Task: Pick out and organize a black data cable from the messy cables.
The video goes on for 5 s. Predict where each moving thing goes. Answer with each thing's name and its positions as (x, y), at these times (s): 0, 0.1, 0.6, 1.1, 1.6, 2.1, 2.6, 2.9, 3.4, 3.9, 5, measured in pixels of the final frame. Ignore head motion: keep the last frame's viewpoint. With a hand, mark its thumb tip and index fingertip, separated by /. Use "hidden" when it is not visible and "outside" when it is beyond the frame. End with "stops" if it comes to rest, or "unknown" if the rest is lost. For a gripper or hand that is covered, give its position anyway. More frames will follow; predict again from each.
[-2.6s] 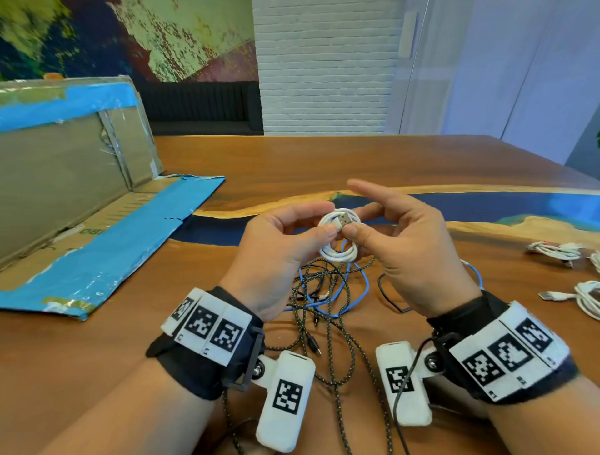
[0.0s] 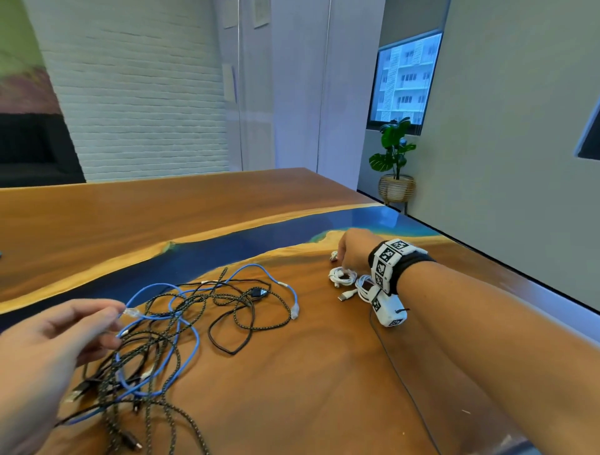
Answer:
black data cable: (202, 314) (202, 314) (202, 314) (133, 356) (125, 334) (88, 291) (156, 240) (185, 236) (136, 203) (179, 268) (161, 260)
blue network cable: (173, 328) (173, 328) (173, 328) (173, 328) (173, 328) (173, 328) (173, 328) (173, 328) (122, 343) (127, 385) (57, 405)
black and yellow braided cable: (155, 366) (155, 366) (155, 366) (155, 366) (149, 396) (152, 403) outside stops
left hand: (102, 312)/(116, 308) (107, 310)/(123, 308) (90, 300)/(104, 303) (122, 324)/(126, 317) (115, 338)/(116, 324) (11, 280)/(19, 258) (118, 288)/(128, 238) (73, 302)/(61, 333) (63, 279)/(92, 283) (129, 303)/(150, 297) (65, 293)/(104, 290)
right hand: (347, 265)/(344, 264) (334, 255)/(331, 256) (145, 388)/(89, 343) (167, 369)/(139, 353) (173, 321)/(149, 328) (163, 318)/(160, 328) (172, 251)/(159, 271) (242, 213)/(230, 212) (141, 289)/(140, 252) (98, 346)/(75, 344) (178, 247)/(152, 257)

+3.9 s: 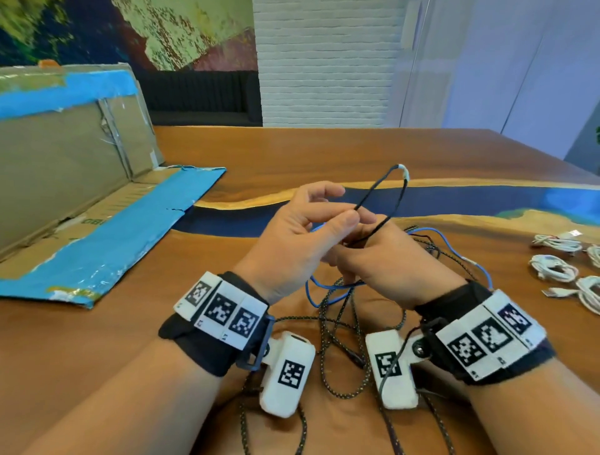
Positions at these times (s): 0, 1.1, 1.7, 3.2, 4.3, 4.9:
black data cable: (382, 199) (359, 191) (338, 232) (315, 230) (295, 203) (321, 239)
blue network cable: (333, 286) (311, 276) stops
left hand: (352, 216)/(372, 215) (296, 196)/(319, 203) (265, 185)/(282, 198) (261, 183)/(273, 168) (267, 173)/(303, 160) (320, 221)/(352, 251)
right hand: (315, 246)/(308, 237) (391, 177)/(368, 182) (413, 226)/(375, 146) (328, 241)/(305, 250) (329, 237)/(308, 238) (354, 212)/(362, 222)

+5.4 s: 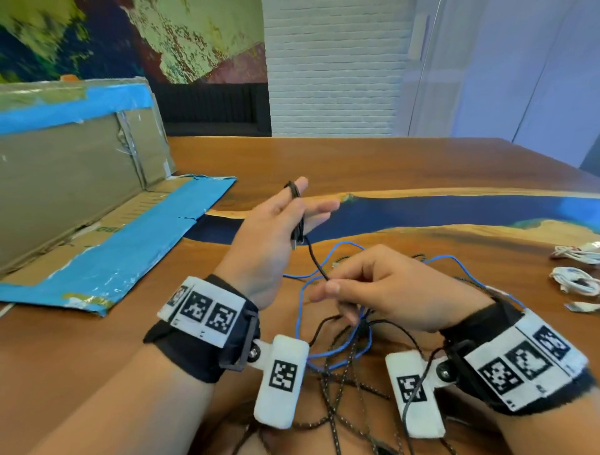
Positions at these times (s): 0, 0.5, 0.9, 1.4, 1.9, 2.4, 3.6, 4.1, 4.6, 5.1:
black data cable: (302, 230) (338, 241) (298, 222) (324, 256) (289, 189) (288, 189) (334, 230) (296, 220) (341, 252) (320, 221)
left hand: (297, 201)/(308, 182) (328, 223)/(355, 246) (286, 194)/(304, 185) (325, 244)/(332, 265) (258, 173)/(276, 184) (270, 183)/(287, 199) (322, 210)/(329, 241) (285, 191)/(310, 180) (344, 231)/(367, 271) (298, 191)/(313, 220)
right hand: (326, 283)/(318, 310) (359, 231)/(353, 236) (338, 265)/(314, 258) (346, 232)/(334, 237) (352, 268)/(341, 255) (421, 179)/(408, 190) (383, 203)/(365, 207) (338, 277)/(316, 278) (364, 231)/(367, 244) (385, 210)/(378, 214)

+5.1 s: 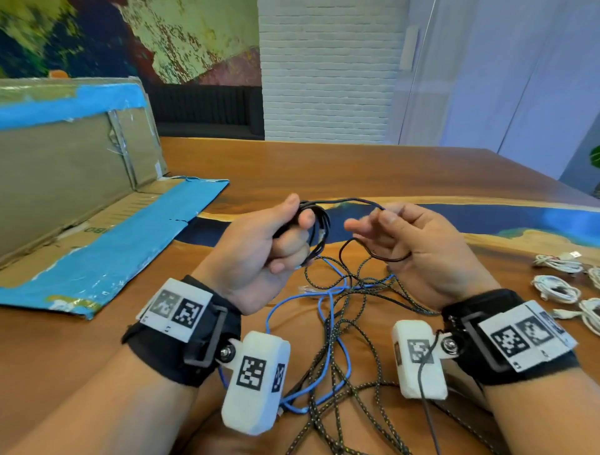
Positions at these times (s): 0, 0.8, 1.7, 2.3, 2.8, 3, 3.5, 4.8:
black data cable: (314, 227) (292, 231) (293, 220) (294, 225) (288, 216) (280, 207) (303, 218) (275, 199)
blue network cable: (319, 328) (319, 328) (319, 328) (319, 328) (303, 266) (321, 212) (322, 195) (322, 195)
black and yellow braided cable: (342, 361) (342, 361) (342, 361) (376, 397) (337, 346) (342, 303) (342, 318) (363, 370)
left hand: (293, 197)/(308, 226) (282, 198)/(311, 204) (272, 191)/(289, 219) (275, 198)/(292, 225) (269, 190)/(288, 218) (260, 188)/(280, 214) (280, 194)/(299, 225) (253, 172)/(276, 200)
right hand: (377, 218)/(370, 222) (323, 295)/(305, 295) (362, 242)/(357, 227) (391, 411)/(340, 370) (356, 259)/(362, 260) (362, 211)/(371, 216) (339, 228)/(320, 192) (339, 355)/(364, 356)

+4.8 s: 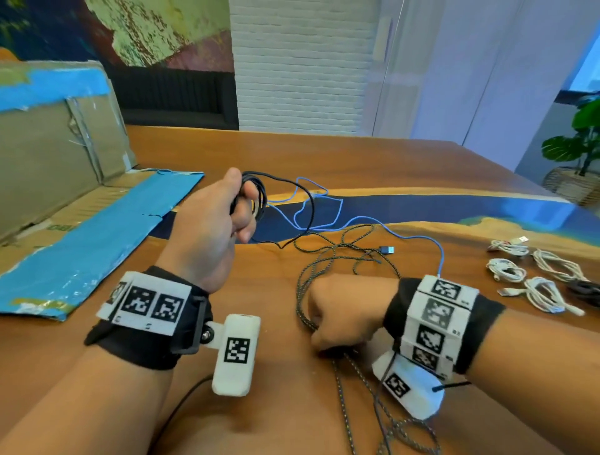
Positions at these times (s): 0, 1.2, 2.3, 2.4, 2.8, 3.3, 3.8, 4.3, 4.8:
black data cable: (253, 195) (262, 173) (300, 254) (300, 248) (292, 246) (297, 247) (313, 254) (306, 240) (299, 236)
black and yellow braided cable: (339, 352) (300, 291) stops
left hand: (230, 169)/(253, 196) (234, 143)/(263, 176) (301, 217)/(309, 271) (295, 212)/(298, 260) (288, 213)/(284, 252) (289, 214)/(292, 247) (304, 228)/(302, 252) (292, 218)/(294, 241) (283, 208)/(288, 233)
right hand: (317, 340)/(340, 340) (308, 159)/(294, 158) (314, 227)/(307, 225) (313, 223)/(306, 218) (317, 238)/(290, 238) (307, 251)/(314, 229) (310, 254)/(311, 233) (321, 236)/(317, 224) (328, 238)/(320, 238)

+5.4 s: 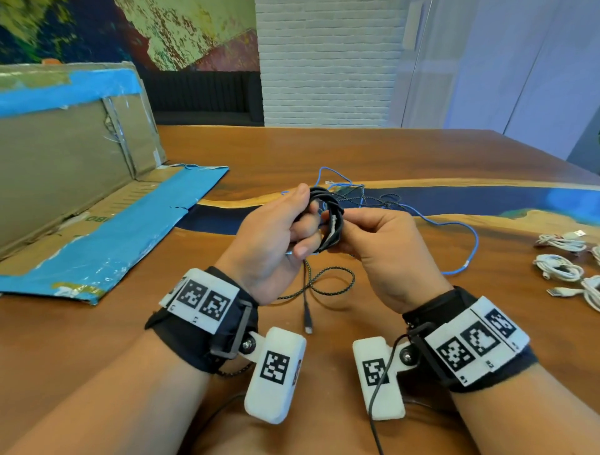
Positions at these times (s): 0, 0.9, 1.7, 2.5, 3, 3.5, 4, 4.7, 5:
black data cable: (322, 218) (333, 223) (319, 204) (301, 190) (317, 195) (323, 196) (330, 208) (320, 202) (317, 201)
left hand: (302, 187)/(316, 210) (315, 193)/(327, 217) (298, 181)/(305, 205) (270, 166)/(289, 185) (288, 178)/(308, 197) (314, 194)/(331, 202) (322, 200)/(333, 204) (313, 205)/(312, 211) (309, 205)/(307, 210)
right hand: (333, 221)/(321, 218) (328, 229)/(325, 206) (337, 220)/(337, 201) (328, 214)/(321, 208) (323, 221)/(310, 214) (334, 215)/(339, 205) (325, 227)/(326, 194) (341, 212)/(349, 197) (344, 211)/(347, 198)

